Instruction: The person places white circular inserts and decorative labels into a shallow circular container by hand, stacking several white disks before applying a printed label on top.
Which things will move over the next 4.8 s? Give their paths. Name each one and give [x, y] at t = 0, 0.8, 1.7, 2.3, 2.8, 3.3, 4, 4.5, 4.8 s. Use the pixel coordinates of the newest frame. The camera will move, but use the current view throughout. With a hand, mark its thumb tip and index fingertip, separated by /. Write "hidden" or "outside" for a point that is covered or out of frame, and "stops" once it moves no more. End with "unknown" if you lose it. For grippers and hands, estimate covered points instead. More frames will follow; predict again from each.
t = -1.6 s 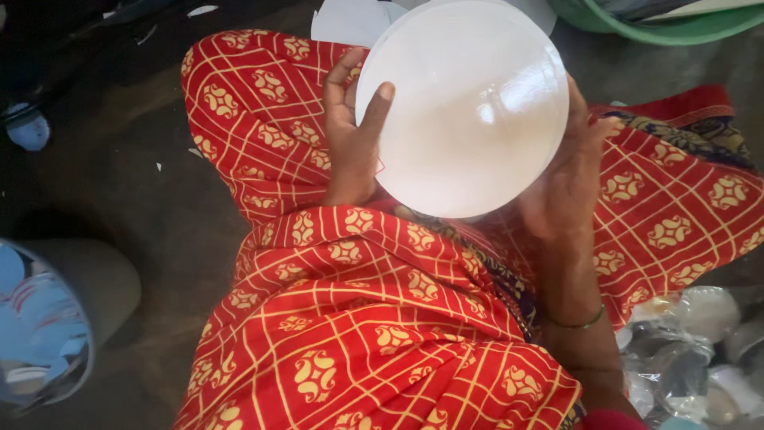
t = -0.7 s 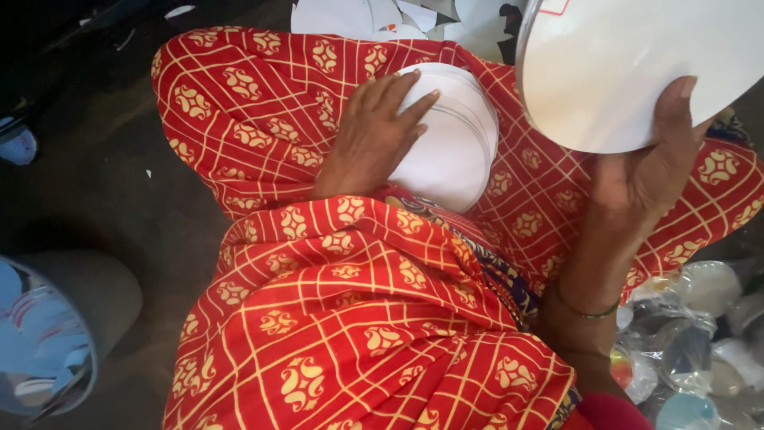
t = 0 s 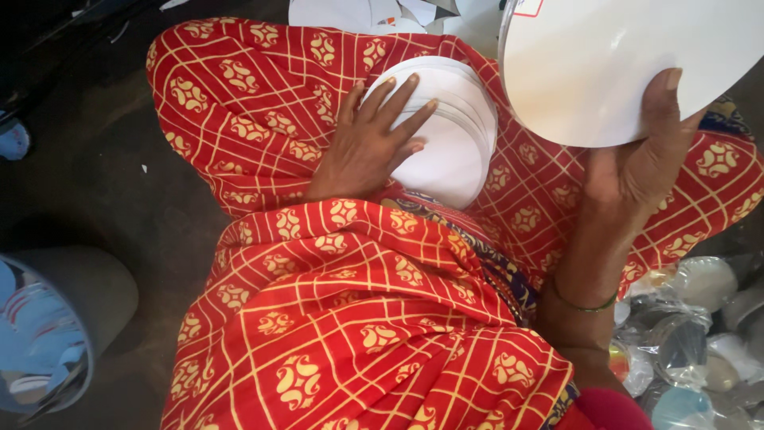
stack of white paper discs: [633, 36] [628, 37] [463, 66] [449, 79] [469, 71] [585, 30] [584, 37] [586, 39] [592, 36]
white paper disc: [430, 159] [417, 167] [424, 67] hidden hidden hidden hidden hidden hidden
left hand: [424, 149]/[434, 105] [405, 192]/[411, 170] [350, 56]/[321, 25] [381, 73]/[353, 23] [401, 67]/[364, 8] [423, 130]/[436, 102] [425, 139]/[441, 106] [428, 160]/[435, 130] [424, 190]/[431, 160]
right hand: [671, 85]/[691, 51] [666, 84]/[688, 48] [515, 101]/[524, 66] [511, 111]/[555, 43] [513, 98]/[571, 33] [626, 80]/[682, 43] [635, 80]/[685, 38] [634, 82]/[688, 39] [636, 80]/[696, 33]

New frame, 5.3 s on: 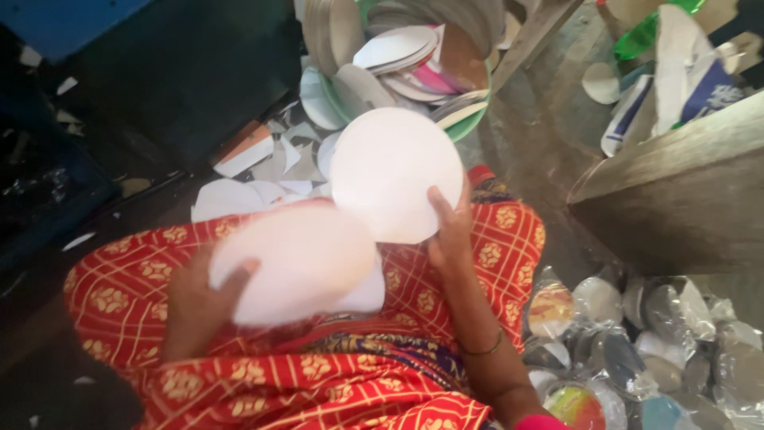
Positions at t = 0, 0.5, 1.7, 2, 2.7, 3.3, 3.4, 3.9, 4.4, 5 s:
stack of white paper discs: [398, 174] [377, 180] [341, 216] [338, 216] [373, 176] [399, 167] [398, 168] [396, 174] stops
white paper disc: [292, 263] [265, 192] hidden hidden hidden hidden hidden hidden hidden hidden
white paper disc: hidden hidden hidden hidden [327, 281] [327, 281] [327, 281] [327, 281] [327, 281] [327, 304]
left hand: [263, 263]/[248, 242] [246, 221]/[261, 220] [301, 218]/[271, 190] [300, 216]/[271, 187] [263, 221]/[258, 198] [323, 270]/[325, 241] [321, 270]/[321, 240] [314, 269]/[316, 239] [317, 275]/[318, 245] [318, 304]/[319, 287]
right hand: [429, 192]/[448, 164] [408, 196]/[428, 161] [386, 210]/[390, 181] [383, 209]/[390, 181] [408, 190]/[407, 167] [444, 186]/[438, 166] [441, 187]/[434, 167] [445, 184]/[439, 171] [444, 181]/[440, 164] [439, 184]/[438, 166]

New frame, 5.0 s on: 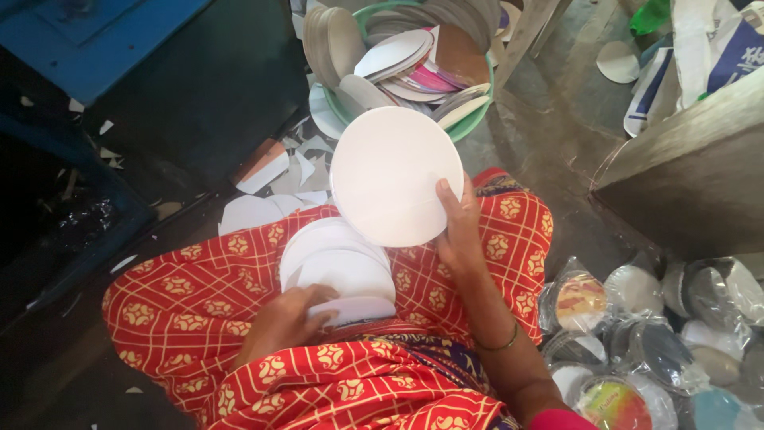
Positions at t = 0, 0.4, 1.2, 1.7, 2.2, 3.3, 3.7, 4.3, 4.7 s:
stack of white paper discs: [396, 177] [405, 167] [357, 201] [342, 224] [345, 228] [352, 231] [319, 215] [180, 176] [237, 179]
white paper disc: [344, 308] [315, 278] [341, 216] hidden hidden hidden hidden hidden hidden
left hand: [331, 310]/[331, 293] [287, 290]/[278, 268] [298, 232]/[280, 218] [304, 229]/[276, 207] [308, 235]/[272, 214] [321, 247]/[320, 219] [308, 252]/[300, 224] [163, 224]/[167, 198] [245, 231]/[221, 202]
right hand: [441, 182]/[440, 162] [447, 176]/[447, 161] [397, 205]/[406, 177] [388, 215]/[394, 180] [379, 229]/[390, 185] [384, 226]/[392, 183] [404, 209]/[401, 178] [353, 273]/[345, 248] [351, 277]/[346, 256]

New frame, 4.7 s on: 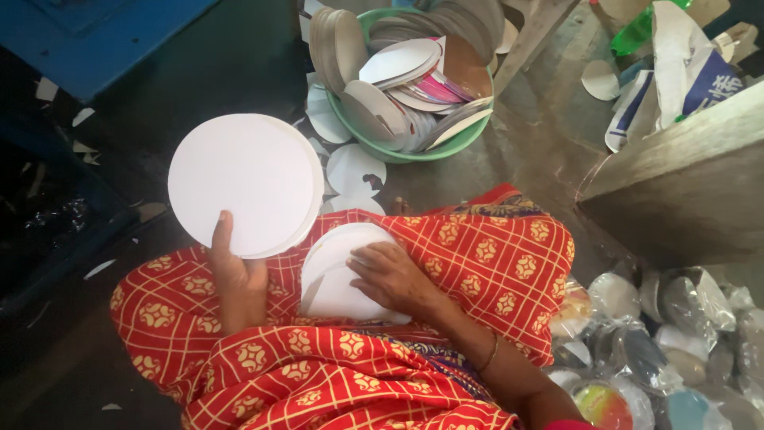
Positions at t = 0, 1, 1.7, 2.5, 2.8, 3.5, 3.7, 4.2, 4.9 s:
stack of white paper discs: [246, 186] [301, 199] [298, 204] [321, 209] [315, 208] [343, 232] [351, 237] [356, 241] [305, 200]
white paper disc with brown edge patch: [352, 290] [387, 105] [355, 132] [314, 206] [313, 205] hidden hidden hidden hidden
small white paper scrap: hidden hidden hidden hidden hidden hidden [374, 163] [386, 171] [419, 175]
left hand: [251, 238]/[229, 209] [271, 223]/[274, 208] [268, 226]/[271, 209] [286, 232]/[288, 211] [282, 232]/[285, 212] [320, 249]/[322, 234] [322, 255]/[323, 237] [326, 257]/[327, 237] [268, 234]/[272, 209]
right hand: [354, 286]/[350, 264] [434, 139]/[448, 109] [417, 163]/[446, 135] [357, 178]/[365, 143] [349, 189]/[355, 154] [372, 179]/[367, 165] [388, 168]/[386, 177] [388, 181]/[387, 172] [434, 154]/[433, 143]

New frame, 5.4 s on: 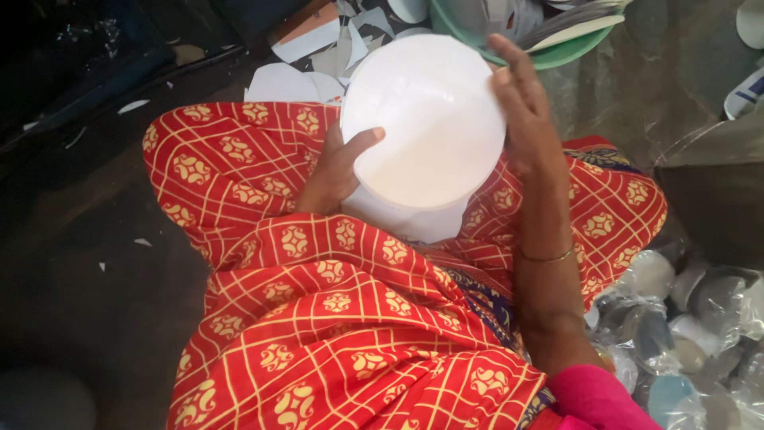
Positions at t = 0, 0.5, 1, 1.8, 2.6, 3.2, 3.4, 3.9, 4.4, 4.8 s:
stack of white paper discs: [423, 122] [408, 98] [411, 100] [334, 87] [342, 92] [410, 117] [409, 122] [419, 125] [332, 97] [343, 96]
white paper disc: hidden hidden hidden [383, 215] [404, 209] [424, 115] [429, 120] [423, 124] hidden hidden
left hand: [378, 133]/[382, 106] [378, 139]/[376, 110] [377, 126]/[374, 105] [298, 109]/[284, 80] [301, 107]/[293, 81] [351, 129]/[355, 102] [344, 127]/[374, 119] [382, 139]/[387, 123] [277, 102]/[273, 78] [293, 104]/[287, 82]
right hand: [496, 76]/[492, 40] [510, 74]/[470, 52] [472, 87]/[474, 58] [399, 204]/[394, 174] [467, 198]/[470, 183] [482, 104]/[496, 88] [482, 107]/[499, 86] [480, 109]/[490, 89] [420, 181]/[415, 167] [398, 195]/[397, 176]

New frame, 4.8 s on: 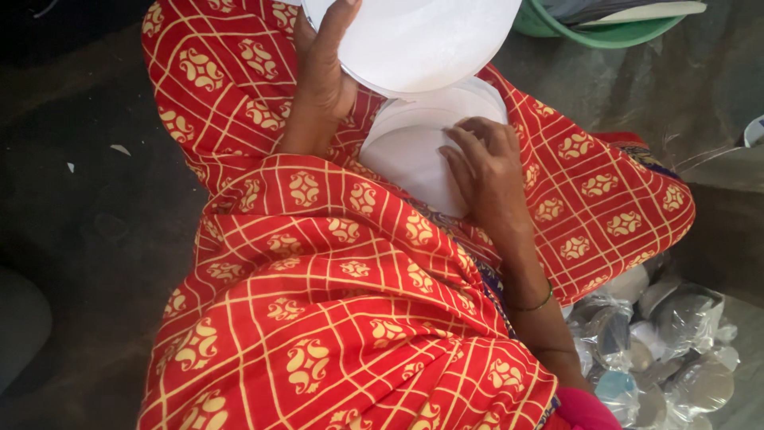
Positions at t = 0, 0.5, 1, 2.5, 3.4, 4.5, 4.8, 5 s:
stack of white paper discs: [413, 14] [412, 19] [398, 6] [464, 56] [475, 63] [481, 127] [458, 145] [451, 160]
white paper disc: [418, 167] [412, 190] [539, 127] [595, 50] hidden hidden hidden hidden
left hand: [353, 8]/outside [350, 8]/outside [350, 9]/outside [393, 40]/[418, 34] [417, 55]/[427, 40] [444, 93]/[460, 23] [437, 90]/[449, 47] [441, 105]/[457, 76]
right hand: [444, 152]/[450, 130] [438, 209]/[445, 189] [620, 145]/[637, 132] [667, 90]/[713, 46] [585, 74]/[591, 39] [535, 131]/[549, 87] [506, 157]/[515, 120] [499, 184]/[507, 157]

